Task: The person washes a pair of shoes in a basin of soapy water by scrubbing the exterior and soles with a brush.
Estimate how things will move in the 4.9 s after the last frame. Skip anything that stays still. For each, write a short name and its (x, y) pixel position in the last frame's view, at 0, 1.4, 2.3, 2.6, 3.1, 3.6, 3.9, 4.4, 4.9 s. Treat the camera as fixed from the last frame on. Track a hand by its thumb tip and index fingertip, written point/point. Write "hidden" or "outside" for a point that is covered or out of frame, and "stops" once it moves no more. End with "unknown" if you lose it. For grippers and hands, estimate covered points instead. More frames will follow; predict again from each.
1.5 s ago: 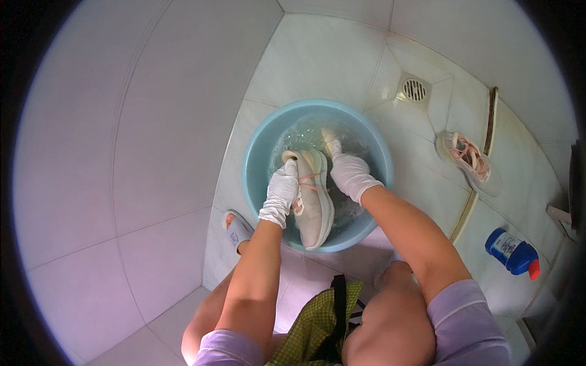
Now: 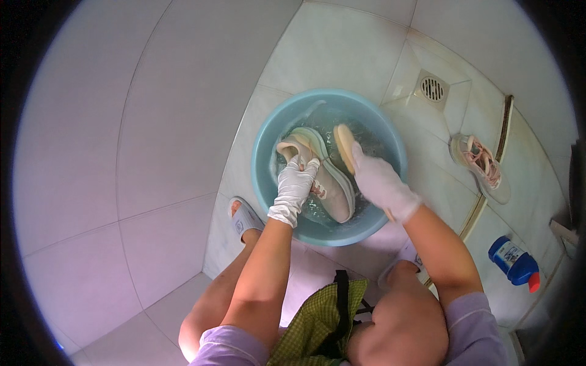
white sneaker with pink laces: (319, 176) (310, 168) (294, 171) (278, 175) (282, 194) (294, 180) (297, 178) (295, 185) (326, 167)
cream scrub brush: (355, 163) (340, 178) (323, 165) (306, 166) (315, 176) (332, 143) (343, 145) (335, 147) (360, 144)
left hand: (319, 161)/(306, 161) (320, 162)/(306, 167) (304, 157)/(322, 161) (291, 165)/(310, 170) (300, 174)/(315, 179) (307, 172)/(328, 184) (318, 166)/(331, 176) (317, 171)/(334, 183) (298, 159)/(320, 155)
right hand: (366, 172)/(363, 152) (347, 190)/(343, 161) (337, 174)/(330, 147) (321, 178)/(315, 149) (326, 182)/(324, 160) (334, 157)/(332, 142) (346, 167)/(346, 132) (332, 166)/(336, 142) (367, 152)/(366, 128)

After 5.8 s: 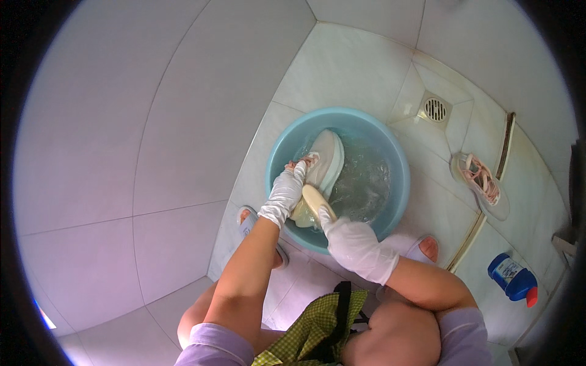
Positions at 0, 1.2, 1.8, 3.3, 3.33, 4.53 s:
white sneaker with pink laces: (317, 174) (321, 178) (328, 176) (305, 134) (302, 136) (316, 160)
cream scrub brush: (326, 216) (330, 204) (362, 195) (356, 174) (358, 188) (348, 194)
left hand: (306, 164)/(301, 168) (308, 167)/(314, 173) (333, 178)/(322, 172) (315, 145)/(304, 143) (308, 145)/(298, 142) (324, 188)/(330, 175)
right hand: (340, 221)/(337, 206) (342, 217)/(336, 193) (364, 204)/(365, 182) (362, 191)/(359, 168) (363, 202)/(361, 181) (350, 198)/(355, 176)

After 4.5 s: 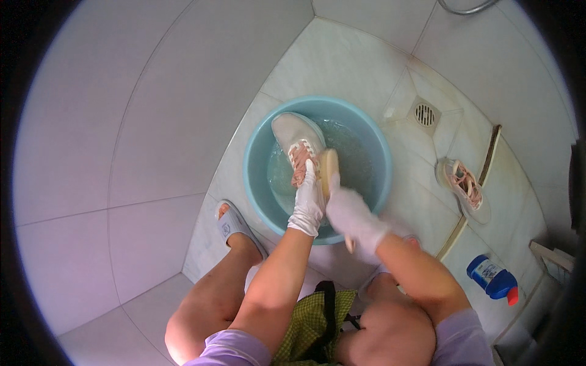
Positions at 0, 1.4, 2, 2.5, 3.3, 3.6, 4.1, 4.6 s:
white sneaker with pink laces: (302, 156) (323, 149) (316, 154) (310, 146) (285, 169) (286, 169) (295, 174) (293, 169)
cream scrub brush: (335, 192) (366, 158) (356, 142) (339, 163) (354, 157) (288, 206) (326, 159) (338, 166)
left hand: (309, 185)/(316, 172) (313, 136)/(320, 138) (325, 146)/(332, 147) (315, 141)/(328, 141) (270, 185)/(277, 175) (269, 192)/(276, 183) (279, 189)/(284, 182) (265, 181)/(260, 178)
right hand: (338, 196)/(342, 174) (370, 179)/(368, 148) (357, 168)/(358, 147) (353, 181)/(353, 154) (348, 166)/(345, 148) (312, 214)/(302, 187) (322, 180)/(319, 157) (337, 160)/(337, 148)

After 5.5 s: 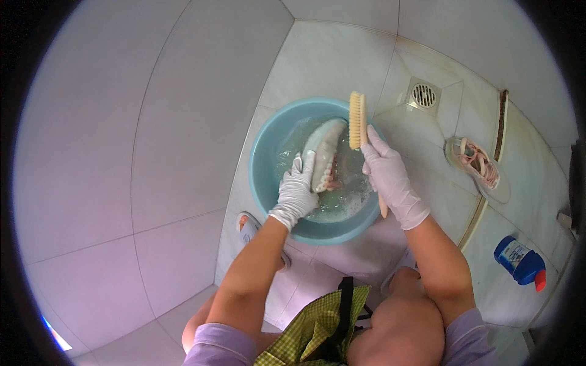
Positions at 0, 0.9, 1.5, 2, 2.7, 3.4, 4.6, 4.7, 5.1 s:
white sneaker with pink laces: (319, 160) (312, 169) (319, 178) (326, 179) (330, 175) (323, 181) (329, 177) (324, 179) (330, 176)
cream scrub brush: (367, 151) (337, 175) (321, 182) (339, 168) (330, 173) (327, 181) (336, 170) (328, 181) (339, 168)
left hand: (307, 192)/(306, 153) (323, 183)/(322, 172) (307, 197)/(305, 163) (311, 195)/(302, 165) (311, 191)/(302, 161) (310, 194)/(301, 164) (317, 194)/(304, 164) stops
right hand: (361, 145)/(365, 133) (351, 185)/(347, 175) (331, 180)/(331, 175) (339, 167)/(352, 164) (332, 172)/(337, 170) (330, 175)/(340, 172) (339, 166)/(344, 166) (335, 174)/(341, 172) (350, 171)/(360, 170)

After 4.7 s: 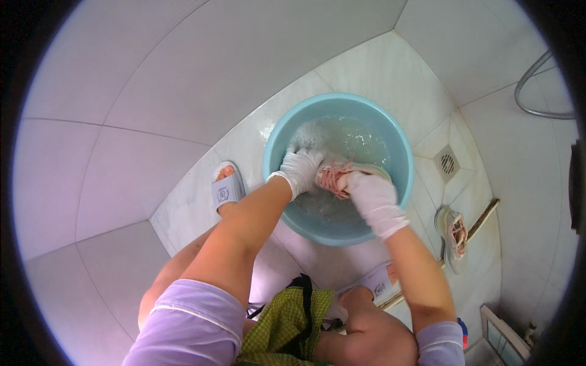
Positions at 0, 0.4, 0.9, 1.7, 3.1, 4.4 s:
cream scrub brush: (349, 184) (371, 181) (364, 176) (368, 177) (382, 170) (379, 179)
right hand: (360, 183)/(364, 183) (382, 191)/(388, 194) (372, 182)/(369, 183) (376, 172)/(385, 174) (384, 165)/(391, 165) (390, 183)/(392, 184)

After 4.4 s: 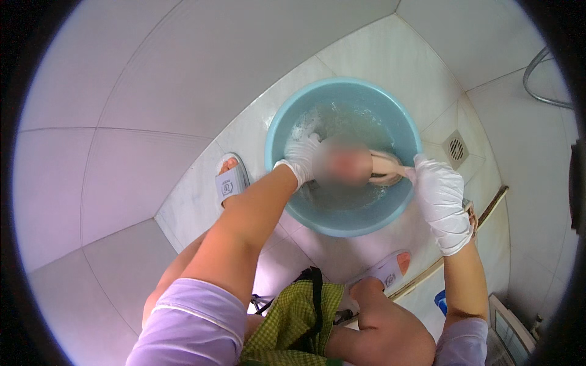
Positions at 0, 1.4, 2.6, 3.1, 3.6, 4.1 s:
white sneaker with pink laces: (349, 165) (350, 164) (350, 170) (348, 178) (333, 179) (309, 161)
cream scrub brush: (391, 168) (379, 166) hidden (390, 182) (384, 182) (374, 152)
left hand: (325, 176)/(328, 141) (331, 166)/(333, 140) (330, 166)/(327, 148) (333, 167)/(317, 157) (309, 168)/(319, 158) (285, 174)/(291, 149)
right hand: (403, 173)/(404, 173) (371, 165)/(379, 169) (385, 165)/(389, 165) (381, 181)/(393, 184) (390, 194)/(400, 191) (370, 160)/(378, 167)

